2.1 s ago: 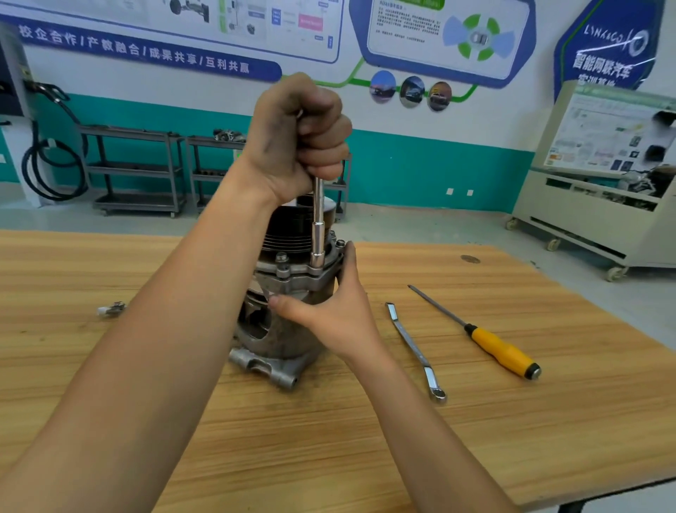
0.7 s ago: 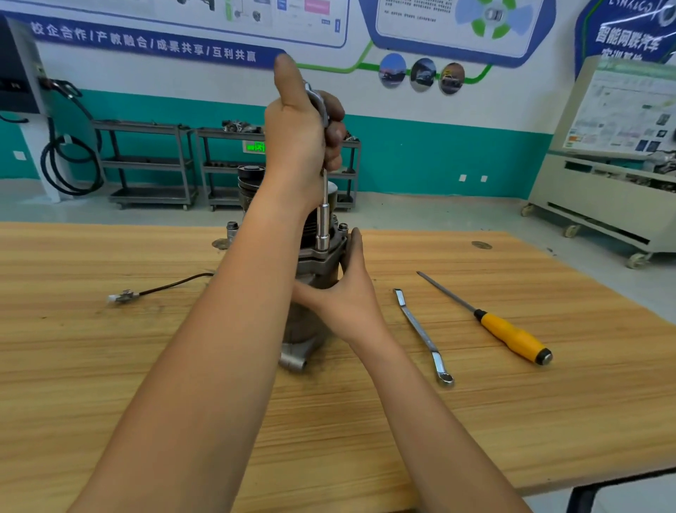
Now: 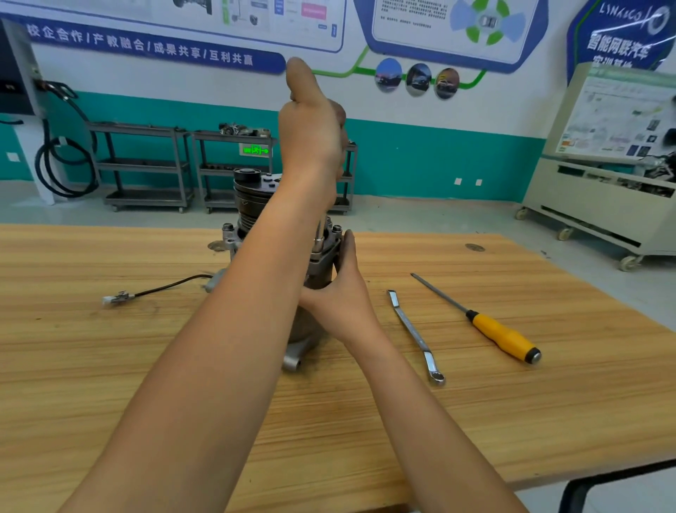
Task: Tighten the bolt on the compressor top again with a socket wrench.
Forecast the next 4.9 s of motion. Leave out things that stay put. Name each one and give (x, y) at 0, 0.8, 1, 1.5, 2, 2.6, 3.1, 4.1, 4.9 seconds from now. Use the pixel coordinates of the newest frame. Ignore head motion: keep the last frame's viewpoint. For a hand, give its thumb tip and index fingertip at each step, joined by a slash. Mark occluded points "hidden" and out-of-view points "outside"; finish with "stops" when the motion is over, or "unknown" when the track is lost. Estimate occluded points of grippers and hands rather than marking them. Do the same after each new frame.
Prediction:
chrome L-shaped socket wrench: (320, 222) (309, 115) (243, 139) (236, 159) (276, 167) (267, 171) (284, 178) (319, 193) (281, 172)
metal compressor with black pulley: (306, 273) (289, 272) (282, 271) (280, 273) (276, 275) (276, 275) (276, 275) (294, 282) (270, 273)
left hand: (297, 63)/(323, 118) outside/(295, 34) (167, 10)/(230, 65) (141, 50)/(208, 98) (251, 45)/(270, 101) (235, 48)/(254, 108) (275, 59)/(283, 107) (330, 73)/(331, 118) (284, 59)/(276, 118)
right hand: (272, 278)/(347, 223) (272, 280)/(347, 223) (273, 279)/(347, 222) (272, 279)/(339, 222) (299, 236)/(354, 203) (281, 172)/(281, 192) (292, 215)/(329, 185) (275, 296)/(328, 245) (335, 199)/(345, 187)

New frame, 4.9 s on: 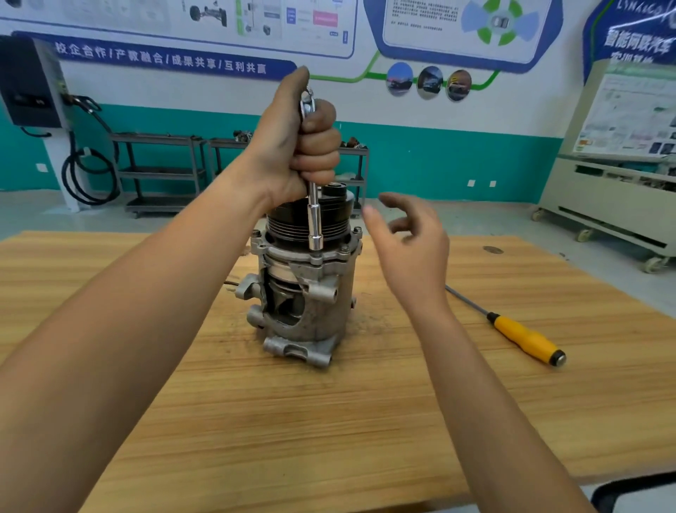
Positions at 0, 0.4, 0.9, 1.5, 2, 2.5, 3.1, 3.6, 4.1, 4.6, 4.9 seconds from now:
chrome L-shaped socket wrench: (312, 180) (320, 175) (315, 169) (314, 169) (318, 230) (316, 172) (319, 209) (346, 176) (363, 169) (314, 159) (301, 170)
metal compressor with black pulley: (307, 275) (307, 275) (307, 275) (307, 275) (307, 275) (308, 274) (322, 276) (317, 268) (323, 264) stops
left hand: (314, 74)/(310, 130) (343, 91)/(356, 145) (347, 118)/(360, 106) (369, 81)/(342, 97) (352, 59)/(342, 106) (338, 74)/(343, 115) (333, 86)/(313, 102) (379, 103)/(346, 114) (398, 102)/(369, 113) (326, 69)/(301, 92) (308, 85)/(286, 109)
right hand: (362, 204)/(370, 192) (318, 185)/(317, 203) (315, 165)/(300, 164) (308, 164)/(306, 168) (303, 253)/(376, 210) (292, 294)/(335, 246) (293, 284)/(330, 245) (325, 287)/(330, 252) (336, 277)/(338, 250) (355, 229)/(349, 227) (353, 232)/(347, 231)

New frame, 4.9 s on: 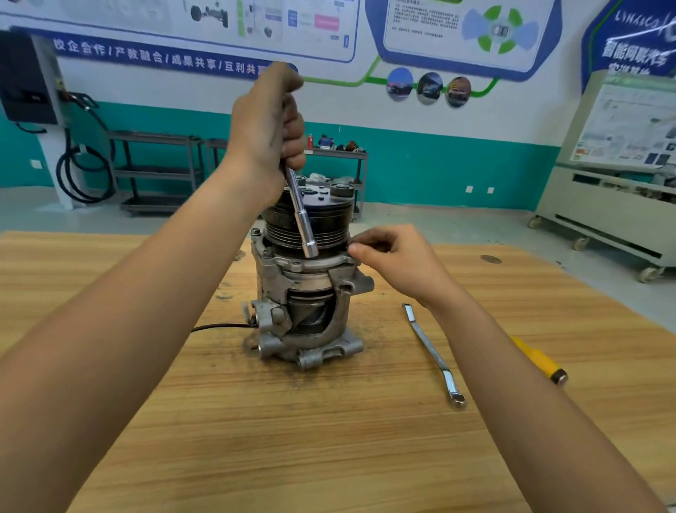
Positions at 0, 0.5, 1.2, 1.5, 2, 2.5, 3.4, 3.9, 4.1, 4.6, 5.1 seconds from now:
chrome L-shaped socket wrench: (290, 178) (332, 220) (397, 199) (386, 194) (362, 185) (358, 181) (357, 178) (360, 179) (357, 177) (351, 177) (359, 170)
left hand: (299, 87)/(274, 113) (317, 62)/(328, 136) (298, 307)/(269, 267) (292, 304)/(267, 269) (291, 304)/(269, 269) (288, 306)/(266, 272) (286, 307)/(275, 277) (286, 312)/(269, 269) (276, 310)/(271, 271) (277, 304)/(267, 268) (269, 308)/(263, 291)
right hand: (346, 244)/(340, 242) (319, 186)/(307, 168) (459, 116)/(419, 158) (422, 108)/(394, 147) (365, 97)/(342, 138) (355, 77)/(347, 112) (350, 83)/(336, 117) (344, 92)/(347, 111) (330, 78)/(340, 113) (319, 85)/(328, 113) (338, 89)/(329, 91)

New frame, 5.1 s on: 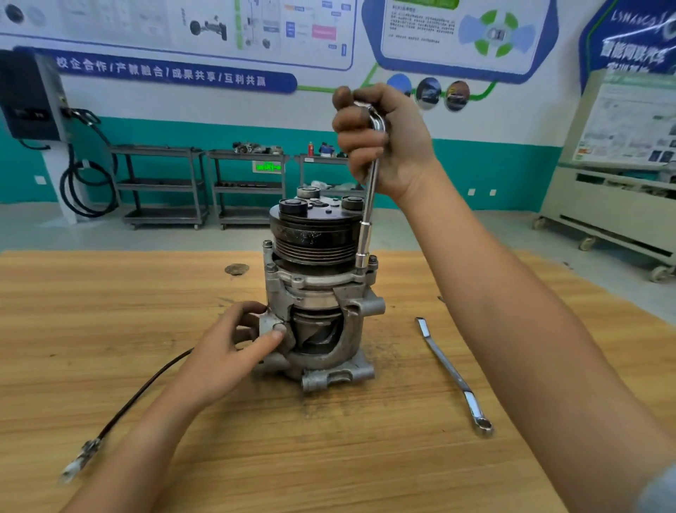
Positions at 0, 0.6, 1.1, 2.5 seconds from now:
chrome L-shaped socket wrench: (372, 182) (366, 194) (369, 190) (483, 234)
left hand: (277, 328)/(270, 310) (271, 346)/(268, 318) (273, 343)/(268, 317) (269, 336)/(269, 308)
right hand: (348, 97)/(339, 99) (361, 102)/(359, 114) (346, 80)/(362, 117) (475, 169)/(470, 187)

